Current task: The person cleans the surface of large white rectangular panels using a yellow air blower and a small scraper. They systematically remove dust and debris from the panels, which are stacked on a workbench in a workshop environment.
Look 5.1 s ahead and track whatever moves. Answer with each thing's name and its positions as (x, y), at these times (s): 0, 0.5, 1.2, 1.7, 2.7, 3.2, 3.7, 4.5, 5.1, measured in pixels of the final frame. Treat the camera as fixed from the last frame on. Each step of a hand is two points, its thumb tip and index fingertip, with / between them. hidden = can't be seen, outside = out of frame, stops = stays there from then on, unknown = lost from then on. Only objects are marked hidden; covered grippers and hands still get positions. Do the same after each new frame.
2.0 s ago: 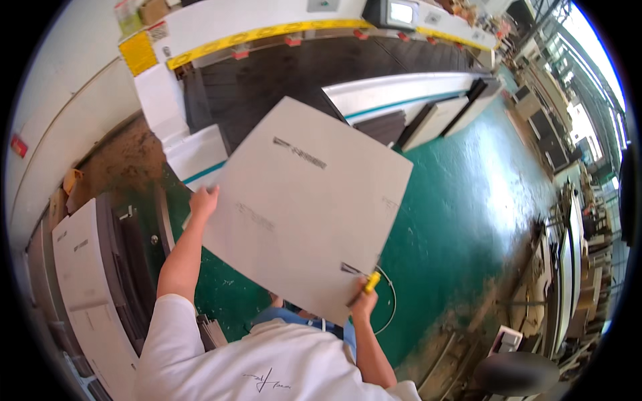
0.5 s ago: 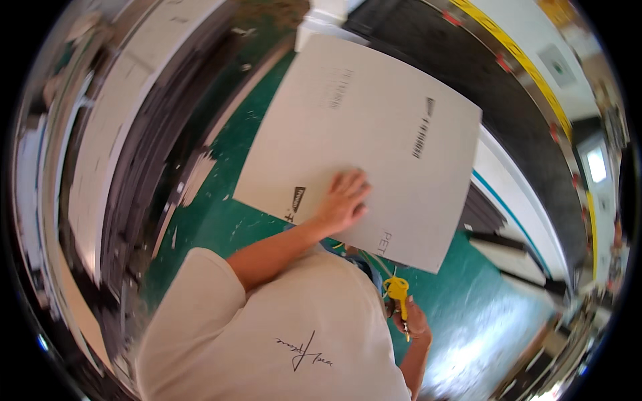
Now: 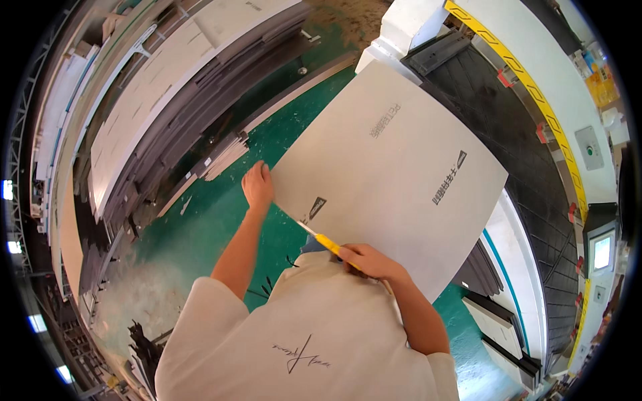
large white panel: (389, 185) (401, 182) (397, 188) (397, 188) (397, 188) (397, 188) (398, 178) (493, 105) (495, 106)
yellow air blow gun with hose: (331, 246) (416, 155) (463, 210) (388, 271) (408, 290) (382, 361) (350, 335) (428, 302) (455, 284)
left hand: (267, 170)/(263, 163) (352, 113)/(340, 94) (394, 82)/(395, 70) (426, 153)/(435, 136) (489, 181)/(498, 169) (381, 303)/(404, 303) (314, 213)/(345, 205) (535, 36)/outside (566, 31)/outside
right hand: (343, 250)/(345, 260) (425, 161)/(404, 170) (455, 212)/(435, 210) (406, 278)/(384, 283) (416, 302)/(390, 303) (377, 369)/(354, 364) (364, 343)/(347, 345) (410, 321)/(398, 304) (451, 287)/(431, 280)

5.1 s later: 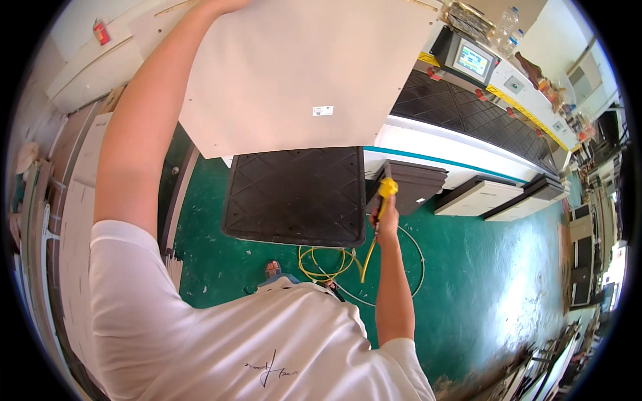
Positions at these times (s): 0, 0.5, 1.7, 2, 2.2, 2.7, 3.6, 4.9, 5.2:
large white panel: (301, 70) (301, 68) (301, 58) (319, 66) (305, 73) (297, 77) (286, 83) (283, 73) (314, 184)
yellow air blow gun with hose: (387, 190) (383, 140) (229, 70) (244, 168) (232, 110) (229, 146) (296, 158) (332, 243) (431, 233)
left hand: outside outside outside outside outside outside outside (231, 32)/(225, 20) (234, 251)/(263, 218)
right hand: (386, 195)/(370, 207) (407, 144)/(389, 162) (218, 80)/(229, 96) (245, 162)/(262, 165) (234, 134)/(243, 136) (233, 152)/(245, 149) (300, 168)/(299, 182) (350, 243)/(336, 257) (433, 214)/(415, 221)

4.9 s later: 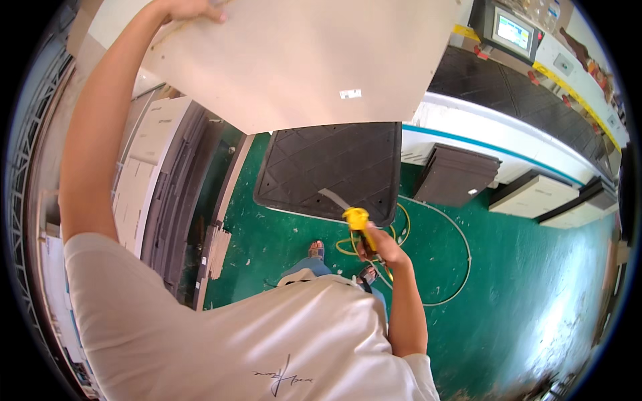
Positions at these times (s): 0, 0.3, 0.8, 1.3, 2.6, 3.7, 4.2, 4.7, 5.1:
large white panel: (311, 50) (341, 157) (322, 193) (344, 158) stops
yellow air blow gun with hose: (357, 221) (470, 223) (389, 141) (370, 170) (236, 209) (216, 202) (216, 162) (274, 96) (262, 100)
small dark metal scraper: hidden hidden hidden hidden hidden (300, 163) (293, 157) (303, 150) (393, 113)
left hand: (229, 20)/(228, 10) (239, 210)/(268, 181) (287, 270)/(301, 252) (315, 235)/(327, 218) (260, 214)/(263, 216) (214, 204)/(211, 206) (215, 160)/(211, 162) (276, 102)/(274, 104) (267, 103)/(264, 106)
right hand: (376, 222)/(361, 236) (473, 202)/(454, 208) (404, 131)/(394, 147) (372, 177)/(364, 189) outside (300, 157)/(303, 160) (294, 150)/(297, 153) (308, 143)/(310, 146) (393, 109)/(398, 111)

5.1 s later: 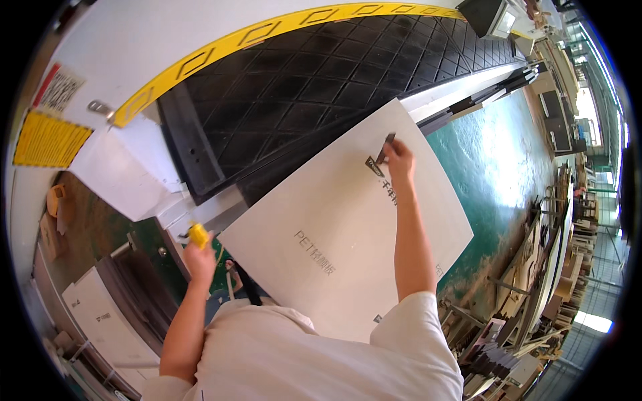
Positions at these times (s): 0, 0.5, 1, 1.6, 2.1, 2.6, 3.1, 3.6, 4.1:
yellow air blow gun with hose: (198, 236) (198, 262) (205, 251) (205, 250) (206, 251) (205, 252) (206, 251) (207, 248) (216, 261)
small dark metal scraper: (386, 148) (402, 97) (391, 106) (403, 96) (390, 107) (410, 94) (336, 147) (363, 127) (387, 109)
left hand: (209, 236)/(206, 239) (217, 260)/(204, 241) (224, 250)/(217, 240) (223, 249)/(216, 240) (224, 250)/(215, 242) (223, 252)/(216, 244) (224, 252)/(218, 245) (226, 247)/(222, 239) (238, 260)/(237, 252)
right hand: (387, 147)/(387, 141) (399, 97)/(399, 94) (384, 107)/(383, 105) (401, 98)/(401, 93) (385, 106)/(384, 104) (408, 94)/(409, 92) (338, 140)/(338, 138) (320, 159)/(317, 156) (379, 112)/(381, 110)

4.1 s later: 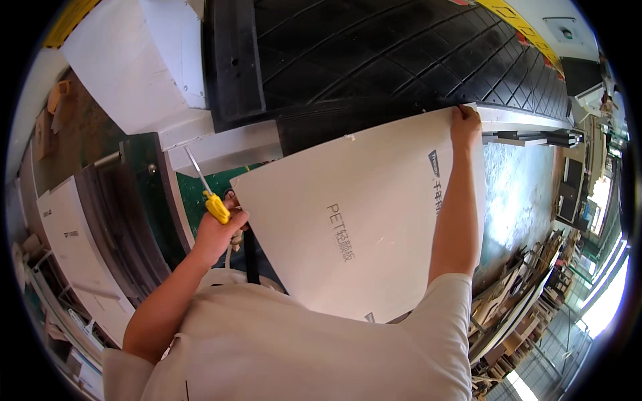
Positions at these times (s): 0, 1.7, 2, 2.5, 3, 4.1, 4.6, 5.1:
yellow air blow gun with hose: (217, 208) (190, 230) (153, 239) (171, 252) (162, 249) (249, 244) (259, 249) (269, 275)
small dark metal scraper: (461, 110) (286, 163) (205, 183) hidden hidden (232, 177) (227, 180) (223, 183)
left hand: (245, 214)/(246, 203) (212, 234)/(213, 222) (171, 232)/(171, 224) (188, 250)/(187, 243) (180, 245)/(181, 239) (267, 246)/(268, 233) (288, 259)/(285, 252) (293, 279)/(294, 275)
right hand: (453, 109)/(454, 108) (276, 164)/(278, 160) (215, 185)/(217, 183) (235, 185)/(232, 181) (207, 199)/(207, 199) (245, 181)/(237, 175) (262, 224)/(250, 218) (244, 183)/(234, 182)

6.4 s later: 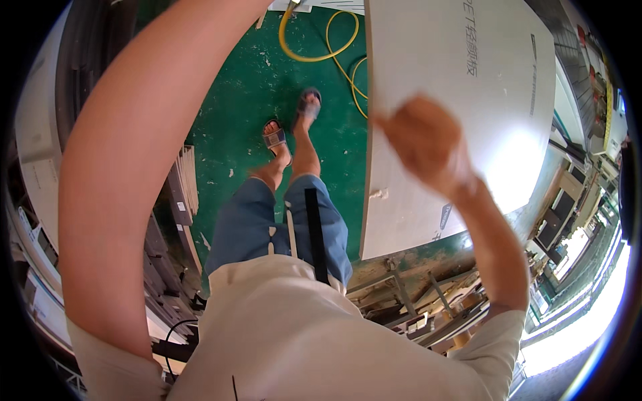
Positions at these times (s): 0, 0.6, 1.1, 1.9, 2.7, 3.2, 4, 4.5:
yellow air blow gun with hose: hidden hidden (355, 211) (342, 177) (386, 249) (308, 260) (348, 249) (375, 243)
small dark metal scraper: hidden (344, 277) (378, 277) (369, 259) (358, 258) (351, 258) (398, 246) (422, 239)
left hand: outside (383, 37)/(365, 38) (371, 235)/(356, 220) (372, 201)/(354, 187) (392, 237)/(390, 232) (326, 252)/(318, 242) (376, 236)/(367, 229) (393, 234)/(384, 231)
right hand: (388, 136)/(382, 127) (366, 278)/(357, 274) (386, 274)/(378, 274) (390, 247)/(377, 255) (362, 248)/(361, 247) (365, 249)/(358, 257) (425, 231)/(421, 239) (438, 224)/(431, 232)

